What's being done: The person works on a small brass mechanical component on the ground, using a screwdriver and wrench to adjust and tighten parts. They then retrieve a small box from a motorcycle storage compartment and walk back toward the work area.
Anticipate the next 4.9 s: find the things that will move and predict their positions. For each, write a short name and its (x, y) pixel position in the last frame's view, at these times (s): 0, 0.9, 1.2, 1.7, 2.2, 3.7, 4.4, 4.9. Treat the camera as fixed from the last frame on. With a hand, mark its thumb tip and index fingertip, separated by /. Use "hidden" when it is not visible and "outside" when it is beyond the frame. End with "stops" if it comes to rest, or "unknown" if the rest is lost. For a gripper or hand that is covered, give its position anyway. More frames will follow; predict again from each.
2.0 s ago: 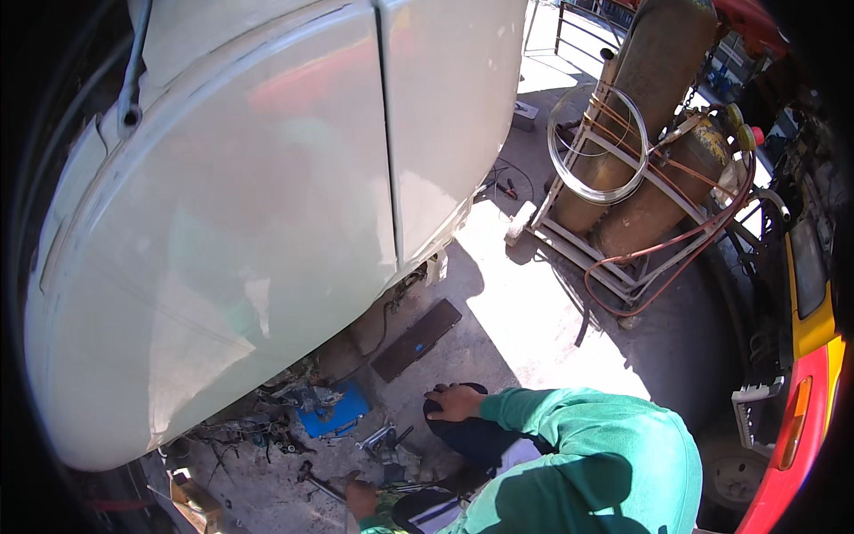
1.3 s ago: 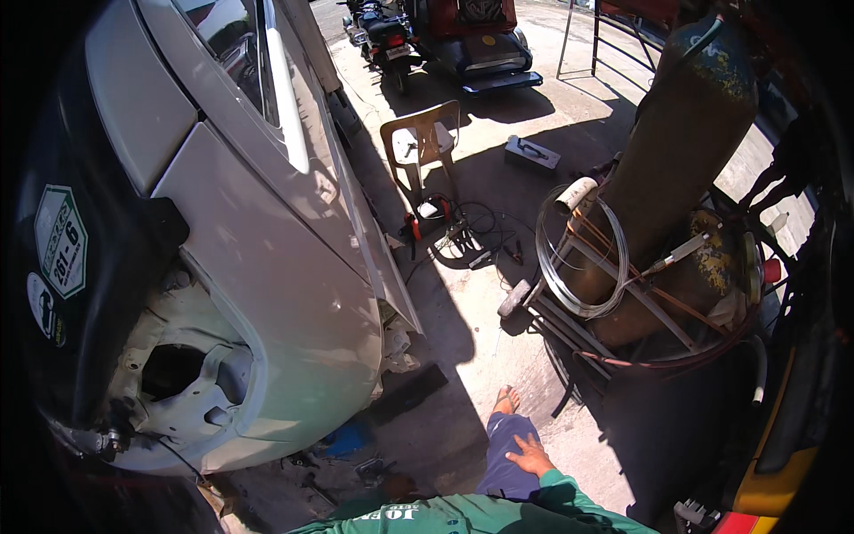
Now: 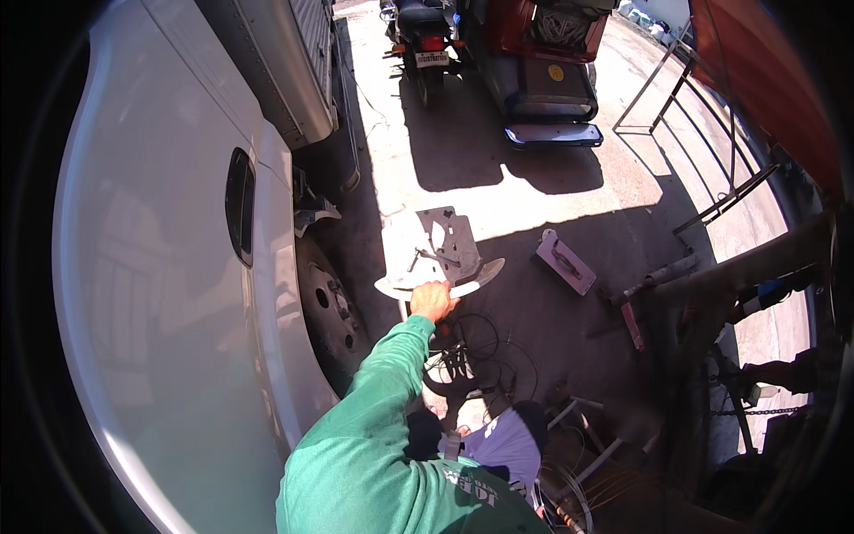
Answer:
white plastic chair: (434, 260) (456, 227) (498, 161) (562, 96) (608, 51) hidden hidden hidden
left hand: (457, 300)/(443, 291) (433, 313)/(428, 299) (494, 225)/(487, 226) (567, 114)/(566, 115) (612, 99)/(607, 102) (559, 28)/(557, 32) outside/(485, 2) outside
right hand: (552, 491)/(549, 490) (621, 268)/(618, 278) (633, 208)/(633, 212) (655, 180)/(654, 189) (672, 130)/(671, 134) outside outside outside

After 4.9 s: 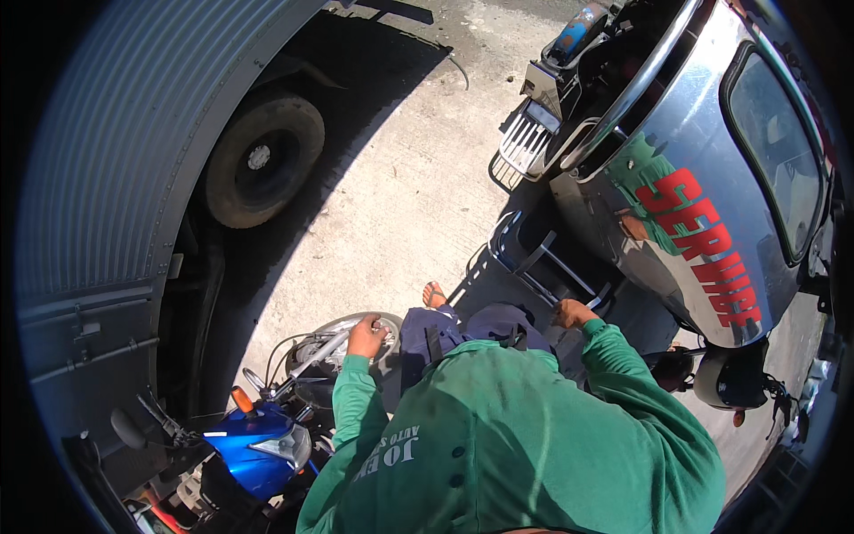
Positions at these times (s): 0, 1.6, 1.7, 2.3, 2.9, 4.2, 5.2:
small clear plastic box: hidden hidden hidden hidden hidden (669, 57) (581, 94)
worn black seat backrest panel: hidden (685, 66) (685, 66) (679, 65) (664, 87) (663, 102) (679, 50)
left hand: (381, 334)/(372, 321) (611, 38)/(617, 37) (610, 38)/(616, 36) (686, 54)/(683, 41) (665, 93)/(676, 88) (661, 49)/(661, 55) (679, 27)/(686, 21)
right hand: (546, 320)/(547, 311) (731, 165)/(738, 179) (732, 164)/(736, 179) (729, 186)/(729, 183) (730, 196)/(731, 194) (742, 208)/(740, 203) (578, 82)/(579, 105)

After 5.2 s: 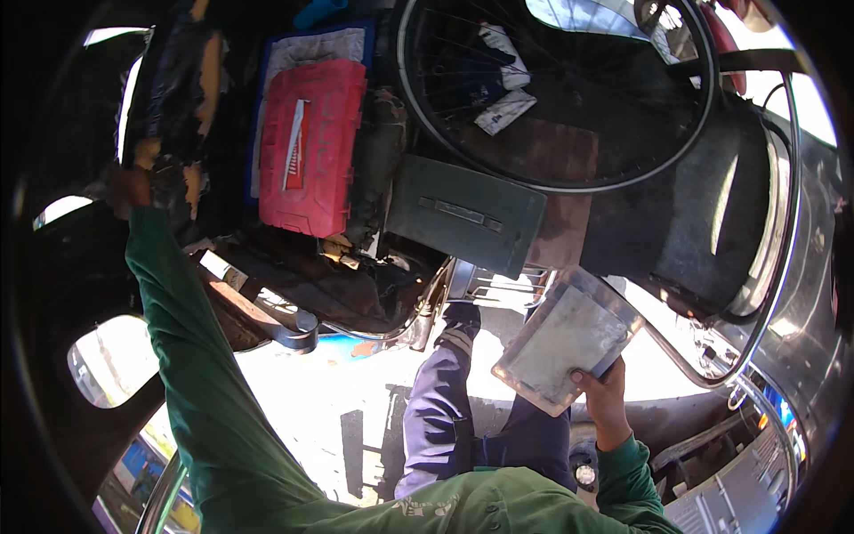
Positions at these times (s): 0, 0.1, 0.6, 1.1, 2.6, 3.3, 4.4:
small clear plastic box: (567, 340) (565, 372) (578, 432) (636, 485) (720, 456) (743, 431) (770, 433)
worn black seat backrest panel: (184, 120) (207, 91) hidden hidden hidden hidden hidden
left hand: (140, 155)/(117, 154) (169, 135)/(147, 130) (612, 323)/(628, 249) (698, 312)/(673, 319) (726, 407)/(724, 399) (757, 426)/(756, 422) (790, 410)/(798, 403)
right hand: (571, 373)/(586, 333) (565, 404)/(581, 369) (580, 454)/(595, 432) (633, 494)/(638, 485) (721, 457)/(716, 458) (740, 437)/(736, 437) (770, 435)/(767, 436)

